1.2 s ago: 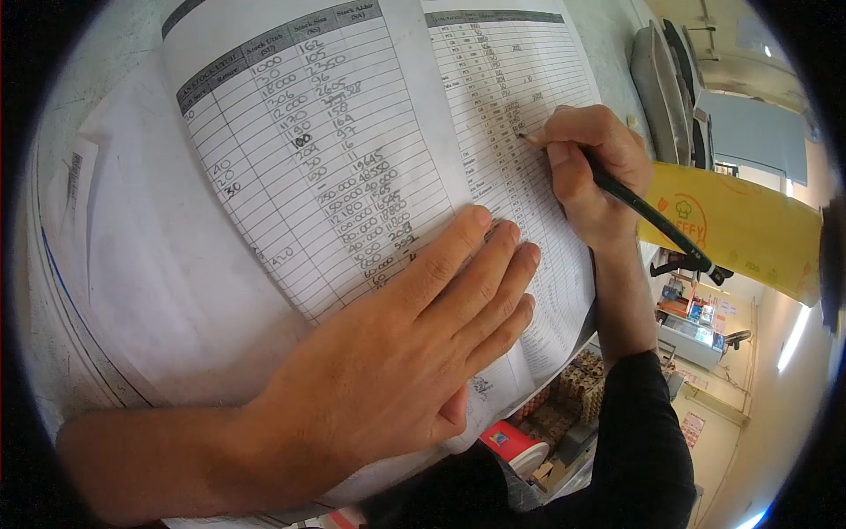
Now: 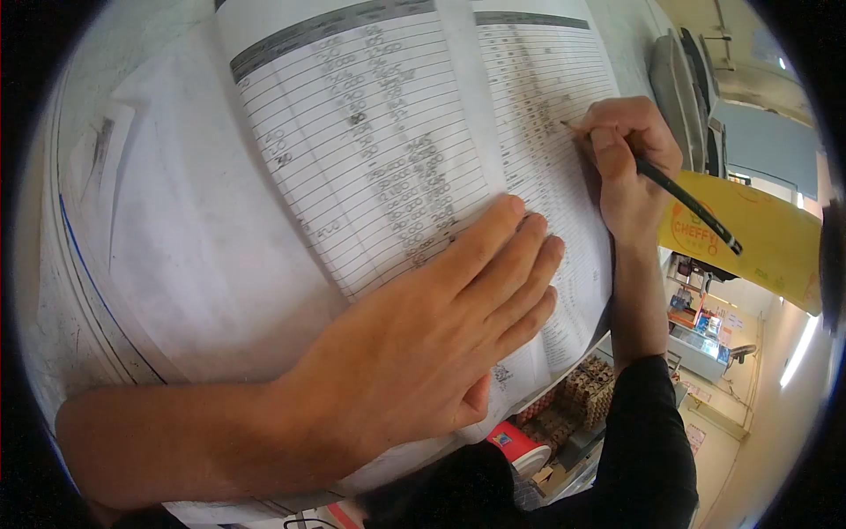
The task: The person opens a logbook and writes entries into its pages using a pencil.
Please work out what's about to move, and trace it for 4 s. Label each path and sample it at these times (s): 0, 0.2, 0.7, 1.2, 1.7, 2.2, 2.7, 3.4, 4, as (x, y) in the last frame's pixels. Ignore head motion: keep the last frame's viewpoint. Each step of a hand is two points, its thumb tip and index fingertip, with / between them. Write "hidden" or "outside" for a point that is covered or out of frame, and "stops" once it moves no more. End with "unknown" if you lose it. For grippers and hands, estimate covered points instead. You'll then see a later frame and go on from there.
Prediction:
dark green pencil: (661, 179) (644, 174) (651, 200) (650, 204) (649, 203) (658, 197) (659, 196) (663, 209) (647, 212)
right hand: (595, 132)/(592, 118) (596, 122)/(599, 94) (575, 151)/(571, 142) (572, 154)/(570, 143) (573, 151)/(570, 142) (579, 144)/(575, 138) (579, 143)/(575, 137) (612, 155)/(609, 142) (580, 162)/(575, 154)

